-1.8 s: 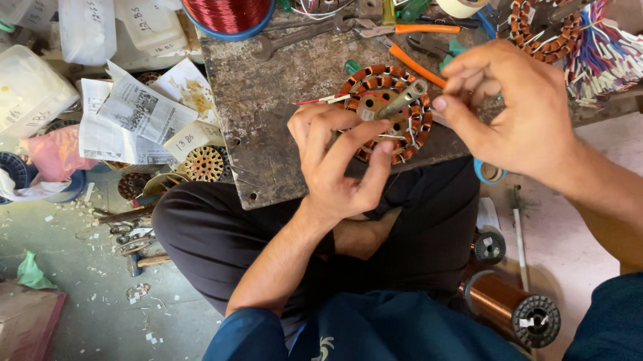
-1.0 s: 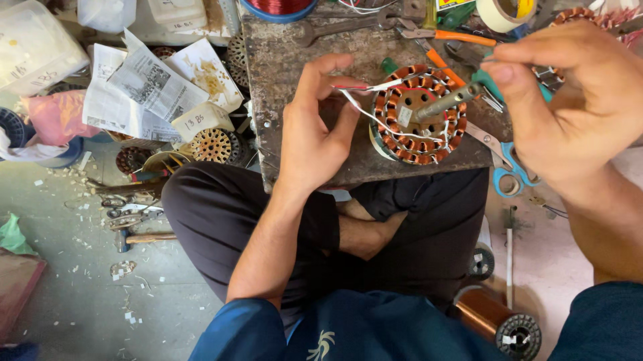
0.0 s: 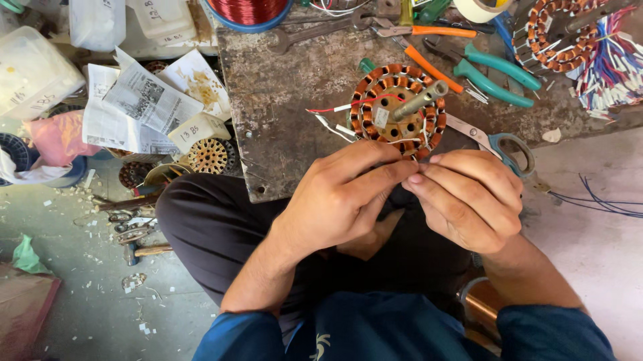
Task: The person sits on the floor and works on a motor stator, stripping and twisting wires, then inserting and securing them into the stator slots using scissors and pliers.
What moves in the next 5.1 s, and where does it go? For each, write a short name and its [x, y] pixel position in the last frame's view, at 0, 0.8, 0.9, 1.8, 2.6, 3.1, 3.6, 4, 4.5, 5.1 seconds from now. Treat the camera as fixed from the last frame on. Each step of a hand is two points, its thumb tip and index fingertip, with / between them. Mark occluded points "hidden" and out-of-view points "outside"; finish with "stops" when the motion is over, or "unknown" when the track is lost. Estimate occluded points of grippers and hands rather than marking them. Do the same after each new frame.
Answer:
left hand: [393, 186]/[411, 167] [409, 164]/[415, 155] [410, 166]/[415, 158] [404, 168]/[414, 160] [406, 177]/[422, 162] [406, 174]/[420, 161] [393, 155]/[401, 150] [407, 164]/[416, 157] [406, 163]/[419, 154] [406, 165]/[416, 158]
right hand: [406, 174]/[413, 173] [460, 167]/[476, 164] [443, 172]/[459, 175] [448, 165]/[449, 169] [424, 186]/[428, 177] [430, 168]/[439, 168] [442, 173]/[447, 172] [425, 158]/[437, 158] [434, 166]/[438, 170] [428, 164]/[437, 165]

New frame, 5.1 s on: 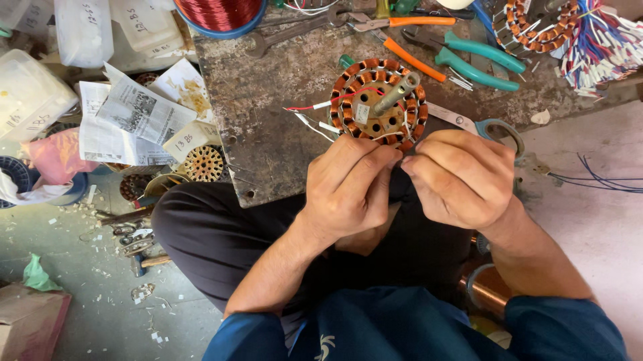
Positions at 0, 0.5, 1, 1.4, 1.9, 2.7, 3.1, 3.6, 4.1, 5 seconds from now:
left hand: [387, 158]/[394, 150] [377, 135]/[376, 127] [385, 139]/[388, 126] [393, 148]/[397, 135] [402, 150]/[402, 139] [397, 153]/[400, 144] stops
right hand: [409, 156]/[416, 156] [394, 213]/[382, 205] [427, 159]/[408, 141] [420, 136]/[415, 131] [403, 136]/[421, 126] [401, 141]/[418, 133] [402, 139]/[416, 133] [413, 148]/[417, 145] [429, 160]/[410, 147] [408, 137]/[415, 130]

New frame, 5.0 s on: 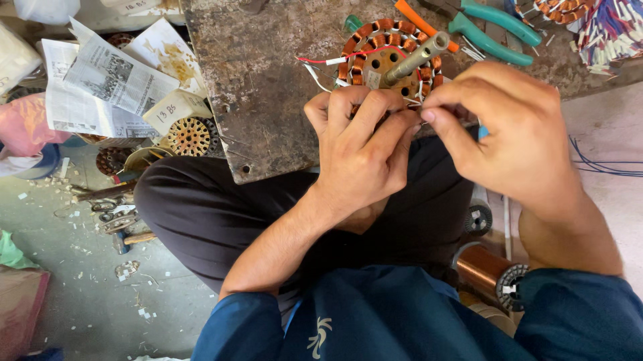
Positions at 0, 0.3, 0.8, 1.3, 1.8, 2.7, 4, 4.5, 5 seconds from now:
right hand: [427, 110]/[437, 103] [425, 129]/[431, 122] [425, 116]/[433, 108] [427, 117]/[434, 109] [424, 121]/[432, 116] [433, 116]/[444, 110] [435, 143]/[442, 135] [434, 120]/[441, 112] [433, 126]/[439, 119]

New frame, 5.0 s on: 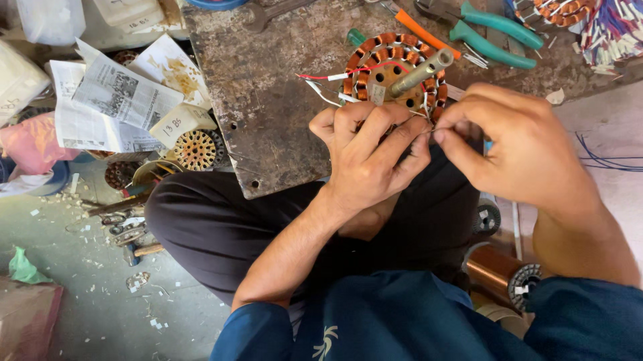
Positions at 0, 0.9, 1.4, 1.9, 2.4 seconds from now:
right hand: [436, 132]/[442, 125] [436, 145]/[443, 137] [444, 135]/[450, 128] [442, 123]/[447, 114] [442, 122]/[448, 113]

